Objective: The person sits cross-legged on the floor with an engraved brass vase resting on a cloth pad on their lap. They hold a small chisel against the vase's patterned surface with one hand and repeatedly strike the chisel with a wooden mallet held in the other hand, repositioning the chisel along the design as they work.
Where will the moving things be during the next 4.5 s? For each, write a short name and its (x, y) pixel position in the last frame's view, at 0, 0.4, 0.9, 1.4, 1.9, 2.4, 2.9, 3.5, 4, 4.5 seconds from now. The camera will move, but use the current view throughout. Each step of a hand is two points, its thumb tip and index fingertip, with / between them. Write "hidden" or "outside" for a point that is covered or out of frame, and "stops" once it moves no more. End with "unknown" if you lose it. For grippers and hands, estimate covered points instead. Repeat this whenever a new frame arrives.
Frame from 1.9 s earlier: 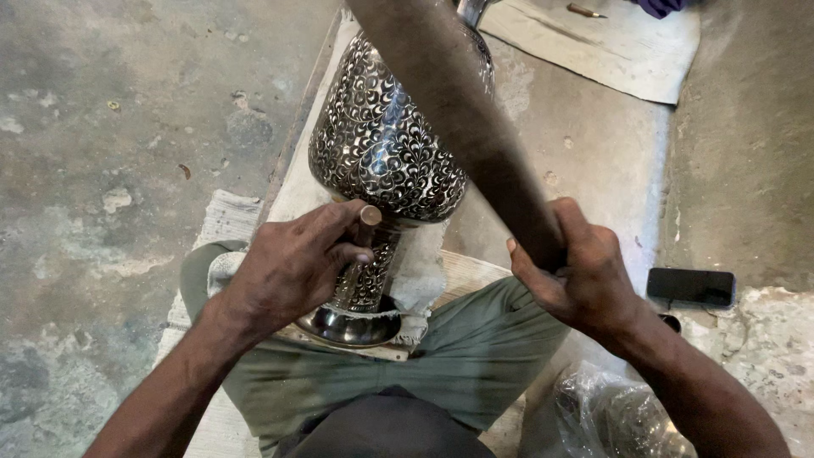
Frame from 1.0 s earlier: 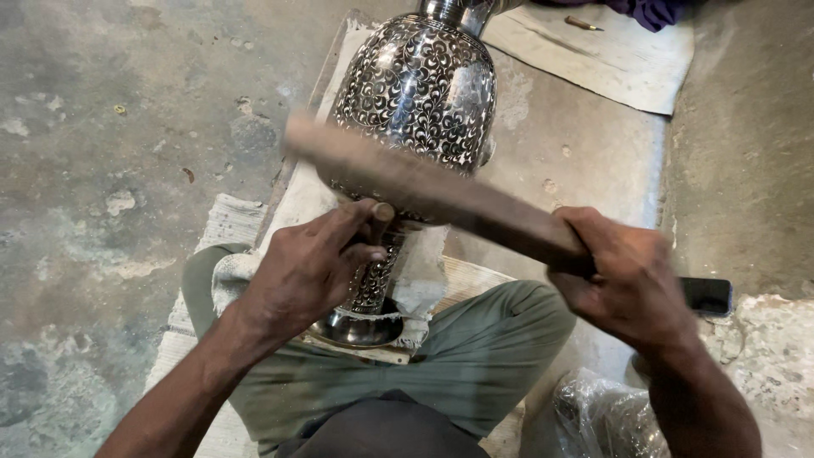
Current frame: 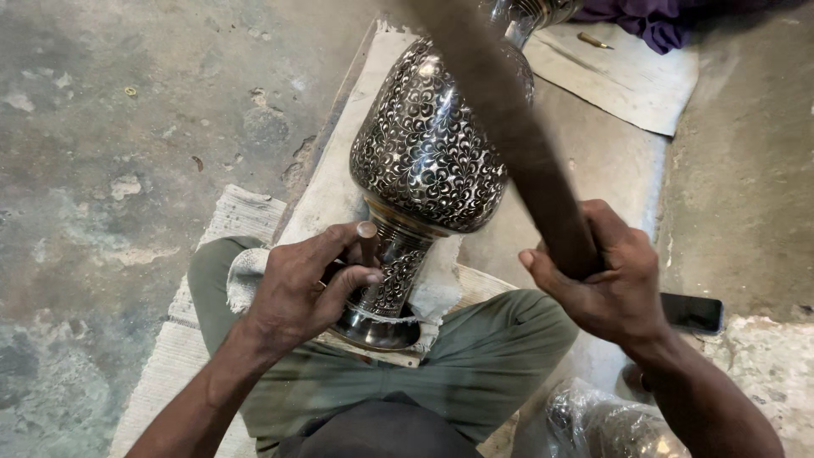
wooden mallet stick: (509, 121) (417, 223) (412, 206) (440, 157) (456, 212) (457, 201) (467, 185) (462, 219) (439, 210) (480, 191)
small metal chisel: (366, 243) (374, 254) (374, 244) (377, 245) (385, 248) (389, 243) (386, 244) (382, 252) stops
left hand: (372, 277)/(367, 227) (380, 277)/(373, 235) (379, 278)/(375, 230) (377, 279)/(379, 227) (392, 284)/(390, 234) (394, 281)/(391, 226) (392, 285)/(386, 230) (391, 283)/(387, 235) (379, 291)/(380, 246) (383, 287)/(380, 238)
right hand: (529, 253)/(553, 225) (540, 259)/(539, 237) (544, 264)/(538, 224) (546, 276)/(555, 237) (575, 267)/(574, 230) (599, 281)/(603, 228) (607, 284)/(612, 229) (598, 293)/(611, 246) (599, 301)/(604, 246) (593, 290)/(612, 242)

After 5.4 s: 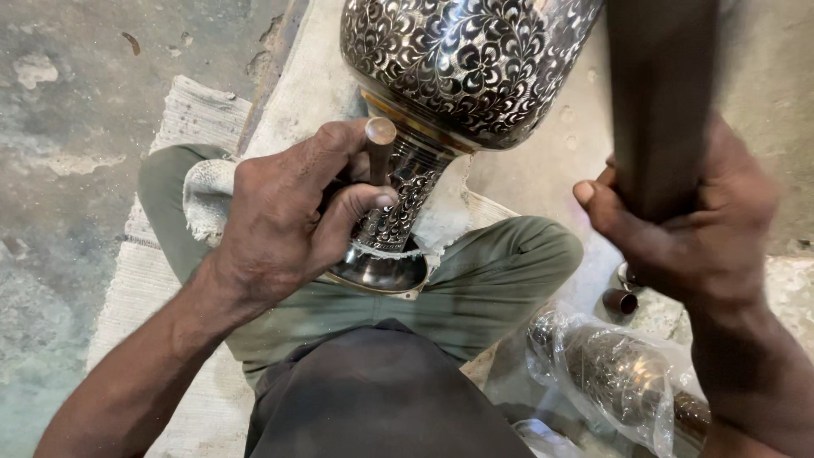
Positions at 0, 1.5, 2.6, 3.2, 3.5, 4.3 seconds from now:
wooden mallet stick: (661, 89) (431, 129) (503, 58) (435, 143) (445, 133) (597, 192)
small metal chisel: (379, 153) (378, 171) (370, 165) (368, 171) (366, 161) (415, 198)
left hand: (393, 198)/(382, 126) (383, 209)/(379, 156) (370, 197)/(375, 143) (372, 200)/(370, 147) (372, 197)/(372, 147) (366, 207)/(423, 183)
right hand: (587, 188)/(623, 151) (574, 207)/(584, 174) (549, 190)/(570, 154) (563, 205)/(568, 158) (567, 200)/(572, 158) (538, 242)/(560, 237)

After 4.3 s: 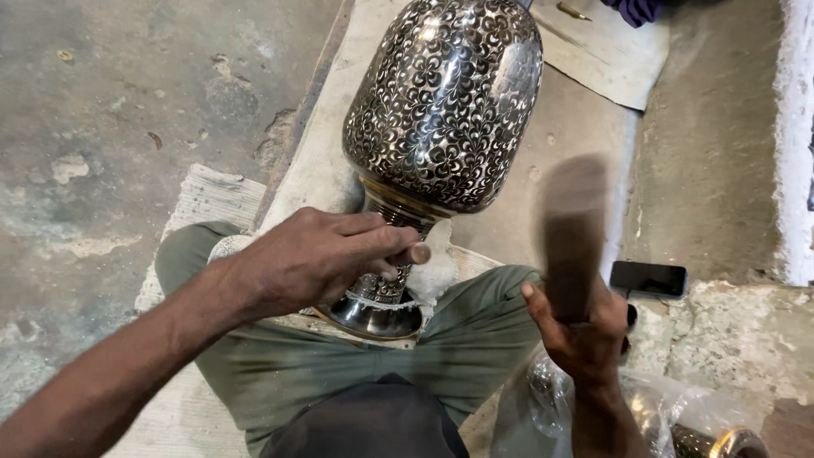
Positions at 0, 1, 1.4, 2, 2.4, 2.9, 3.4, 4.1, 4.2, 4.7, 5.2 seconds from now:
wooden mallet stick: (572, 239) (518, 255) (493, 260) (490, 253) (475, 274) (534, 258) (473, 232) (547, 232) (469, 239) (550, 240) (493, 254)
small metal chisel: (408, 256) (426, 255) hidden hidden hidden (427, 247) (405, 240) (415, 240) (415, 241) (416, 246) hidden
left hand: (364, 268)/(415, 242) (405, 274)/(435, 250) (385, 259)/(424, 254) (379, 269)/(411, 254) (361, 255)/(386, 258) (380, 246)/(432, 233) (381, 237)/(422, 226) (368, 244)/(413, 219) (378, 255)/(398, 241) (384, 251)/(424, 230) (363, 260)/(391, 244)
right hand: (526, 289)/(545, 283) (542, 286)/(555, 265) (551, 275)/(566, 270) (542, 281)/(556, 265) (548, 275)/(561, 271) (538, 301)/(558, 287) (523, 266)/(535, 249) (531, 268)/(545, 254) (536, 264)/(548, 251) (537, 273)/(557, 246) (555, 269)/(572, 255)

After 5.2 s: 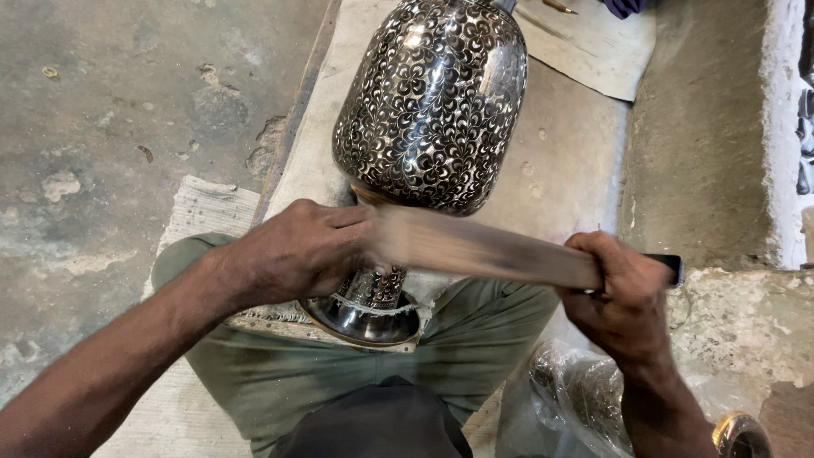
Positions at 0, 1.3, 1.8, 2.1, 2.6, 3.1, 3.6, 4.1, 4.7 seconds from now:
wooden mallet stick: (490, 252) (492, 256) (594, 257) (487, 255) (489, 275) (475, 276) (590, 281) (571, 315) (559, 306)
left hand: (360, 264)/(387, 248) (344, 242)/(426, 228) (367, 248)/(426, 231) (371, 237)/(430, 236) (359, 244)/(424, 242) (356, 242)/(402, 243) (386, 228)/(443, 227) (370, 238)/(421, 242) (376, 240)/(418, 241)
right hand: (552, 265)/(568, 249) (503, 289)/(519, 272) (511, 278)/(524, 270) (508, 287)/(522, 275) (509, 289)/(526, 278) (536, 288)/(538, 285) (505, 306)/(518, 301) (486, 293)/(496, 286) (490, 295)/(505, 290)

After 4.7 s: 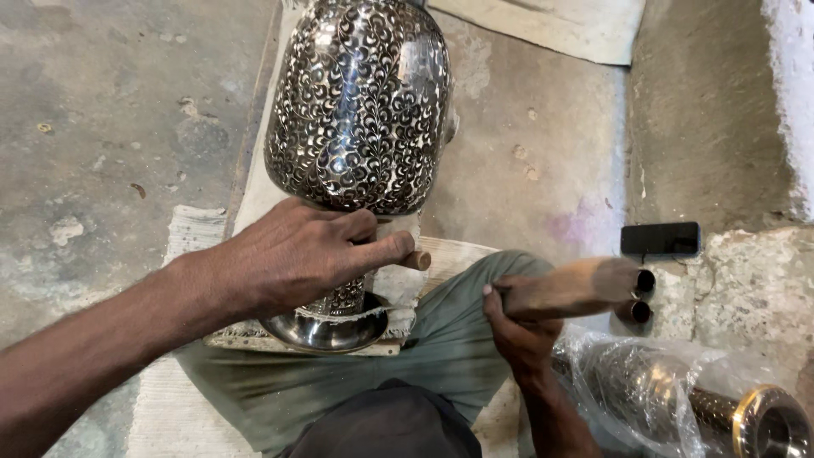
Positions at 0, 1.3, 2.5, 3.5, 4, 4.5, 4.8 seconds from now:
wooden mallet stick: (570, 290) (508, 283) (579, 133) (464, 135) (402, 188) (477, 165) (655, 69)
small metal chisel: (410, 260) (407, 263) (355, 207) (360, 207) stops
left hand: (364, 246)/(407, 241) (364, 241)/(409, 247) (333, 224)/(355, 178) (333, 231)/(356, 182) (333, 226)/(354, 191) (337, 229)/(354, 177) (330, 232)/(353, 178)
right hand: (497, 286)/(511, 280) (505, 295)/(516, 283) (514, 268)/(526, 239) (526, 192)/(539, 159) (512, 212)/(512, 183) (506, 195)/(506, 172) (530, 185)/(540, 157)

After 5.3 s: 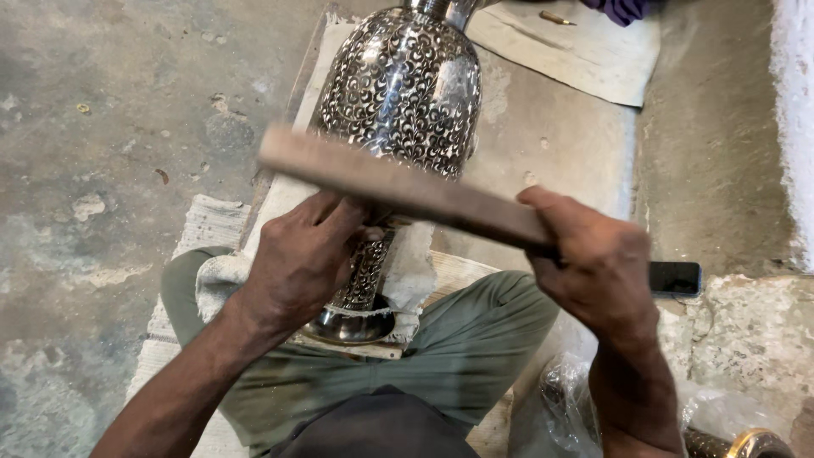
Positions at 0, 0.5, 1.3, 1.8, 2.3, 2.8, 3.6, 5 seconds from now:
wooden mallet stick: (413, 193) (556, 129) (413, 215) (421, 210) (594, 253) (476, 269) (487, 306) (455, 292)
small metal chisel: (376, 216) (380, 213) hidden hidden (419, 256) (423, 264) (425, 268) (408, 278)
left hand: (349, 230)/(381, 186) (352, 231)/(379, 185) (353, 227)/(371, 197) (352, 232)/(365, 202) (375, 246)/(419, 241) (385, 246)/(421, 244) (378, 254)/(426, 246) (373, 256)/(418, 260)
right hand: (519, 221)/(519, 201) (520, 218)/(534, 197) (537, 223)/(532, 190) (541, 232)/(539, 204) (482, 307)/(493, 296) (453, 309)/(467, 308) (457, 308)/(460, 321) (451, 316)/(464, 305)

